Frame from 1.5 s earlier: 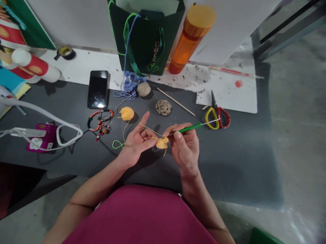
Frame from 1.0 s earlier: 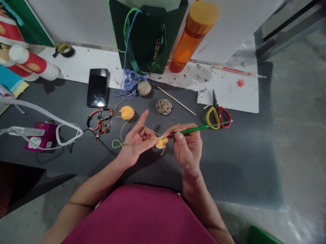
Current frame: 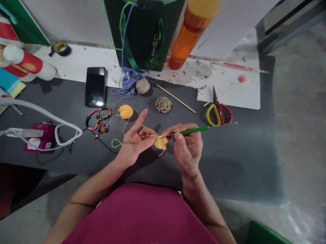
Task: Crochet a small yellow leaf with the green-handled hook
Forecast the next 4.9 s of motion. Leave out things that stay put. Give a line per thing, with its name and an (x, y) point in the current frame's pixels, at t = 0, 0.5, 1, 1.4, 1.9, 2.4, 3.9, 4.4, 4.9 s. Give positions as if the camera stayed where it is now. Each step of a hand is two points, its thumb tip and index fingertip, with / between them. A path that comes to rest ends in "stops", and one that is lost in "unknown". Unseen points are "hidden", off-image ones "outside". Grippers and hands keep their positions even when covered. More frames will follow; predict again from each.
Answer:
green-handled crochet hook: (195, 130) (195, 130) (197, 131) (195, 132) (194, 131) (186, 128) (195, 130) (193, 130) (192, 131)
left hand: (157, 138)/(147, 107) (158, 138)/(148, 108) (159, 137)/(146, 107) (157, 137)/(147, 108) (161, 141)/(148, 107) (160, 140)/(150, 109) (159, 140)/(147, 107) (159, 139)/(148, 109) (159, 141)/(152, 111)

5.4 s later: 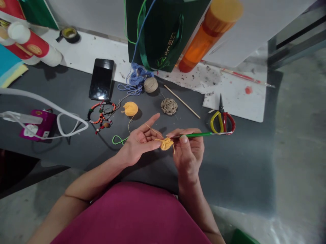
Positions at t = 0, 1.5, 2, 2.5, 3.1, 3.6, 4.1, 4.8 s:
green-handled crochet hook: (197, 135) (196, 149) (177, 163) (178, 164) (174, 155) (176, 148) (191, 141) (184, 138)
small yellow crochet leaf: (167, 144) (160, 139) (158, 136) (158, 137) (158, 136) (160, 136) (161, 138) (161, 140)
left hand: (164, 144)/(162, 114) (161, 137)/(156, 114) (161, 136)/(153, 113) (160, 134)/(154, 113) (162, 137)/(149, 108) (161, 134)/(146, 105) (161, 135)/(150, 111) (163, 139)/(159, 114)
right hand: (181, 134)/(182, 135) (172, 141)/(175, 140) (162, 145)/(160, 143) (161, 146)/(159, 144) (159, 142)/(160, 140) (162, 139)/(163, 136) (174, 138)/(174, 136) (170, 135)/(169, 134)

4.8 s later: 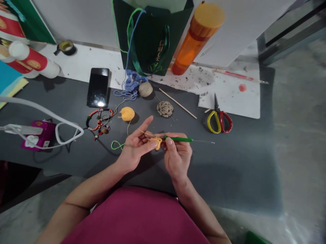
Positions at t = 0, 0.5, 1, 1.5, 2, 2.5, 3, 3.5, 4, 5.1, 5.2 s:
green-handled crochet hook: (180, 140) (185, 144) (191, 137) (181, 145) (186, 141) (182, 134) (172, 150) (181, 134) (184, 134) (193, 137) (193, 139)
left hand: (159, 143)/(154, 118) (157, 139)/(154, 119) (155, 137)/(155, 123) (158, 140)/(155, 122) (157, 140)/(152, 119) (158, 144)/(159, 122) (159, 142)/(145, 112) (158, 142)/(153, 118) (157, 141)/(155, 119) (156, 139)/(153, 121) (155, 139)/(153, 121)
right hand: (166, 138)/(165, 137) (167, 140)/(167, 138) (180, 135)/(177, 137) (164, 142)/(163, 140) (171, 140)/(170, 138) (173, 135)/(168, 136) (160, 142)/(159, 140) (173, 134)/(170, 134) (175, 133)/(172, 133) (179, 137)/(176, 137) (180, 138)/(176, 137)

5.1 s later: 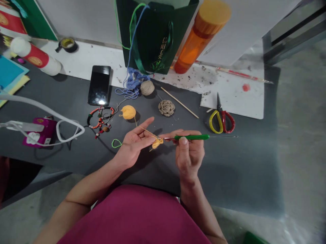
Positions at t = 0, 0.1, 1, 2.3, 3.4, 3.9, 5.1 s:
green-handled crochet hook: (194, 137) (195, 138) (193, 145) (173, 161) (186, 140) (186, 140) (192, 138)
left hand: (157, 138)/(154, 120) (156, 138)/(154, 120) (156, 136)/(153, 119) (159, 142)/(152, 113) (159, 143)/(159, 121) (158, 141)/(156, 119) (159, 142)/(156, 118)
right hand: (180, 137)/(177, 136) (181, 137)/(177, 136) (175, 143)/(172, 141) (160, 147)/(161, 146) (176, 138)/(174, 137) (173, 138)/(171, 137) (184, 138)/(179, 138)

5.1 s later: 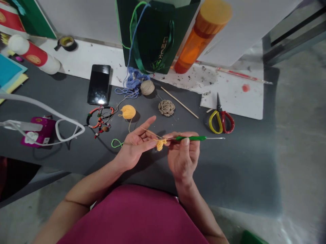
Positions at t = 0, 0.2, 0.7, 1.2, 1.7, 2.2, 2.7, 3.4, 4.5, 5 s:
green-handled crochet hook: (193, 138) (195, 139) (197, 140) (198, 141) (196, 140) (194, 139) (197, 157) (181, 172) (196, 141) (175, 155)
left hand: (159, 142)/(156, 117) (158, 140)/(157, 119) (157, 139)/(156, 118) (157, 140)/(156, 119) (157, 140)/(156, 118) (158, 141)/(157, 117) (158, 139)/(151, 115) (155, 141)/(149, 119) (158, 142)/(160, 122) (159, 141)/(157, 120)
right hand: (184, 138)/(179, 138) (187, 138)/(181, 138) (187, 140)/(182, 140) (187, 141)/(182, 141) (185, 141)/(180, 141) (184, 140)/(180, 140) (179, 151)/(176, 148) (161, 155)/(161, 153) (185, 141)/(179, 140) (162, 146)/(160, 144)

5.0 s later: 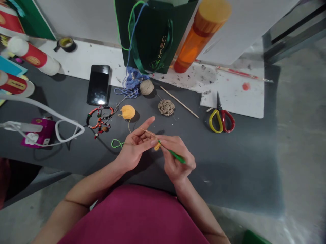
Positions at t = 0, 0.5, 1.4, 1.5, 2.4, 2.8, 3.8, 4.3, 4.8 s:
green-handled crochet hook: (174, 155) (194, 144) (181, 148) (184, 146) (181, 139) (176, 138) (178, 138) (185, 134) (189, 133)
left hand: (158, 140)/(156, 120) (157, 140)/(158, 122) (158, 141)/(158, 122) (158, 141)/(159, 123) (159, 144)/(151, 113) (160, 143)/(155, 118) (159, 144)/(152, 115) (158, 142)/(155, 118) (156, 142)/(156, 119)
right hand: (161, 146)/(160, 144) (179, 143)/(176, 140) (166, 144)/(165, 141) (171, 144)/(169, 140) (170, 138)/(167, 137) (165, 138)/(161, 137) (168, 137)/(165, 136) (176, 134)/(173, 135) (180, 133)/(175, 135)

